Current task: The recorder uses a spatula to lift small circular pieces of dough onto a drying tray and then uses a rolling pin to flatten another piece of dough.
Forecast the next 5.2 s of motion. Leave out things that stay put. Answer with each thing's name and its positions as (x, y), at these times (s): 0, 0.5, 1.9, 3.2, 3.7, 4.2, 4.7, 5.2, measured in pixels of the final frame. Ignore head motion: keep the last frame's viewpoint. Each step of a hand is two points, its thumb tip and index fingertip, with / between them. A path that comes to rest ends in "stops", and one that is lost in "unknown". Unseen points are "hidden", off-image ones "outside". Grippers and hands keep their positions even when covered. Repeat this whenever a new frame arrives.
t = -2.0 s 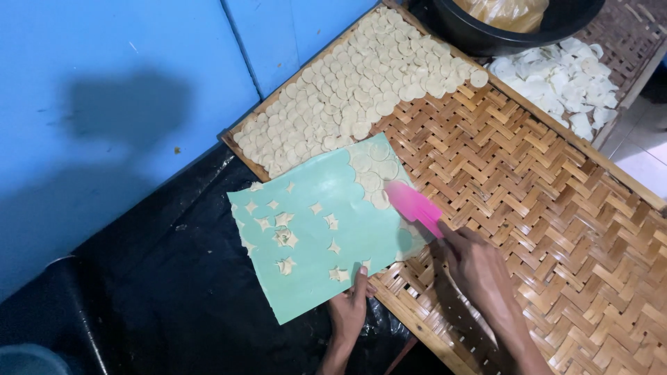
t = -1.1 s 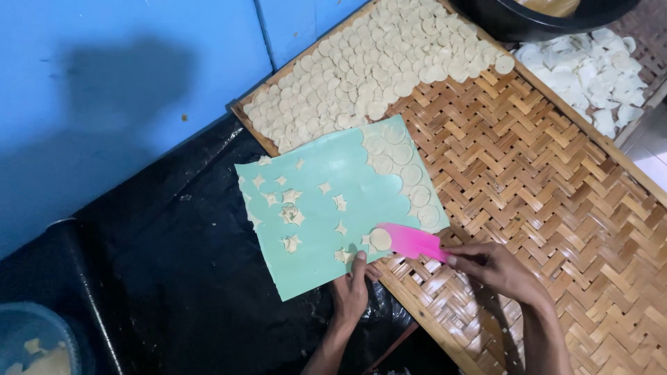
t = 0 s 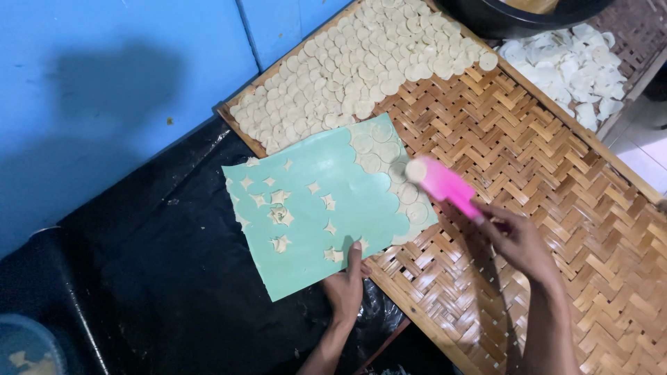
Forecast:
pink spatula: (448, 186) (457, 96) (417, 172) (398, 233) (400, 235) (447, 158) (452, 109) (452, 125)
round dough piece: (416, 171) (434, 70) (440, 77) stops
round dough piece: (371, 162) (371, 162) (371, 162) (362, 238) (366, 235) (417, 137) (433, 91) (432, 90)
right hand: (480, 224)/(474, 206) (469, 136)/(473, 114) (437, 210)/(435, 187) (437, 247)/(424, 240) (438, 250)/(427, 246) (461, 204)/(460, 188) (458, 145)/(462, 120) (453, 163)/(464, 155)

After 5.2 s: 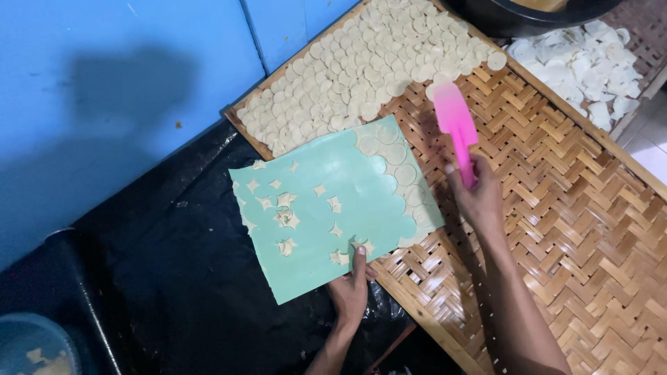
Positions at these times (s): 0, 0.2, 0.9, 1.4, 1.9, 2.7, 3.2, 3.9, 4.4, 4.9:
pink spatula: (457, 125) (393, 186) (461, 211) (453, 210) (455, 210) (418, 238) (407, 247) (463, 157) (439, 102) (456, 102)
round dough piece: (414, 196) (414, 196) (414, 196) (414, 196) (416, 192) (389, 229) (377, 241) (436, 134) (426, 78) (425, 82)
right hand: (458, 164)/(470, 155) (416, 231)/(422, 226) (483, 252)/(488, 233) (478, 248)/(482, 233) (478, 250)/(480, 239) (460, 264)/(452, 255) (446, 270)/(439, 270) (476, 203)/(474, 190) (454, 140)/(459, 123) (464, 150)/(465, 137)

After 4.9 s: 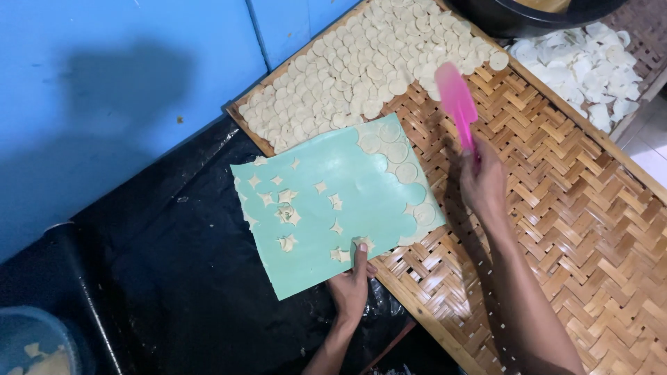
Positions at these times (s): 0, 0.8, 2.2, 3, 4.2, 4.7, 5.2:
pink spatula: (459, 102) (398, 239) (406, 158) (396, 158) (444, 103) (447, 83) (443, 178)
round dough piece: (370, 144) (370, 144) (370, 144) (367, 141) (422, 82) stops
left hand: (364, 248)/(361, 244) (366, 248)/(360, 243) (358, 250)/(366, 253) (362, 250)/(365, 248) (361, 249)/(366, 249) (367, 250)/(364, 248) (354, 253)/(343, 243)
right hand: (466, 150)/(467, 137) (444, 263)/(432, 256) (427, 197)/(427, 174) (419, 192)/(416, 174) (455, 143)/(460, 127) (456, 130)/(464, 104) (472, 225)/(471, 203)

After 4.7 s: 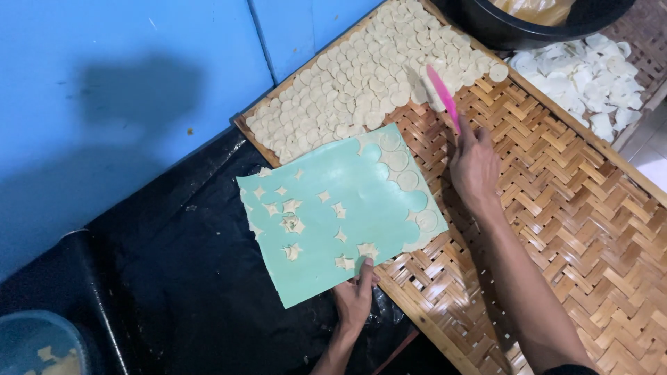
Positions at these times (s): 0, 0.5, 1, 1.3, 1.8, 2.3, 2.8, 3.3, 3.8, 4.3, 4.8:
pink spatula: (444, 97) (442, 189) (443, 203) (443, 206) (435, 199) (421, 217) (452, 128) (436, 113) (454, 108) (433, 114) (439, 155)
round dough piece: (407, 180) (407, 180) (407, 180) (407, 180) (403, 181) (387, 202) (426, 110) (418, 95) (428, 88) (415, 95) (407, 97)
left hand: (368, 261)/(366, 259) (356, 264)/(344, 255) (366, 266)/(359, 258) (367, 266)/(363, 259) (368, 265)/(366, 261) (366, 262)/(361, 256) (366, 262)/(363, 256) (366, 261)/(365, 258) stops
right hand: (454, 142)/(461, 117) (471, 235)/(470, 214) (470, 252)/(472, 225) (470, 252)/(469, 229) (461, 244)/(459, 222) (463, 255)/(451, 240) (467, 171)/(472, 157) (455, 157)/(457, 131) (468, 158)/(471, 136) (453, 158)/(453, 128) (465, 195)/(465, 175)

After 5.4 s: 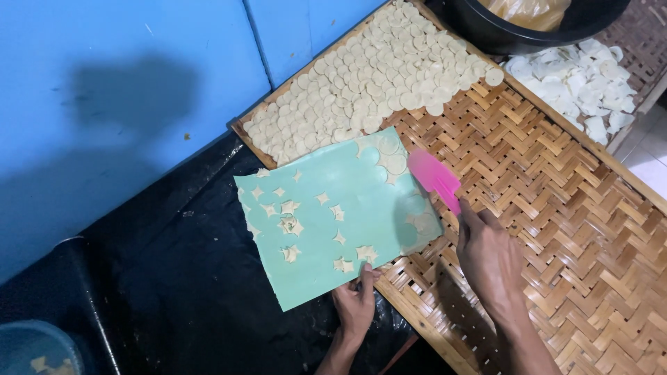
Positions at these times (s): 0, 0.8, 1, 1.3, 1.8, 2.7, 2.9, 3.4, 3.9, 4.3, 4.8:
pink spatula: (437, 178) (431, 181) (424, 181) (420, 180) (418, 180) (410, 176) (409, 178) (422, 181) (408, 178) (435, 187) (471, 230)
round dough piece: (396, 164) (396, 164) (392, 165) (386, 159) (388, 161) (388, 157) (387, 155) (390, 160) (387, 155) stops
right hand: (462, 221)/(462, 200) (457, 219)/(457, 206) (448, 222)/(450, 201) (449, 217)/(445, 206) (446, 217)/(445, 200) (439, 218)/(435, 200) (439, 216)/(436, 206) (444, 221)/(443, 203) (439, 222)/(434, 210) (467, 227)/(467, 211) (514, 274)/(512, 257)

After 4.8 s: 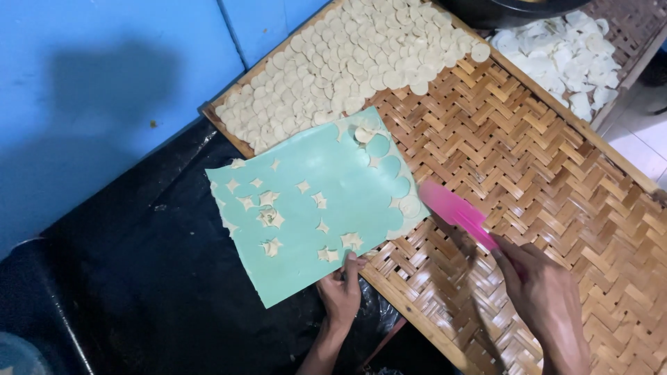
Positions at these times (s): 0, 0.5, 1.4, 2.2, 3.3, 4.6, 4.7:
pink spatula: (456, 211) (453, 217) (431, 220) (367, 190) (408, 165) (335, 103) (331, 102)
round dough piece: (410, 206) (410, 206) (410, 206) (391, 221) (412, 189) (410, 87) (410, 87)
right hand: (498, 255)/(497, 238) (494, 261)/(493, 245) (477, 261)/(471, 253) (397, 230)/(403, 226) (410, 196)/(411, 187) (379, 137)/(378, 130) (367, 135)/(374, 129)

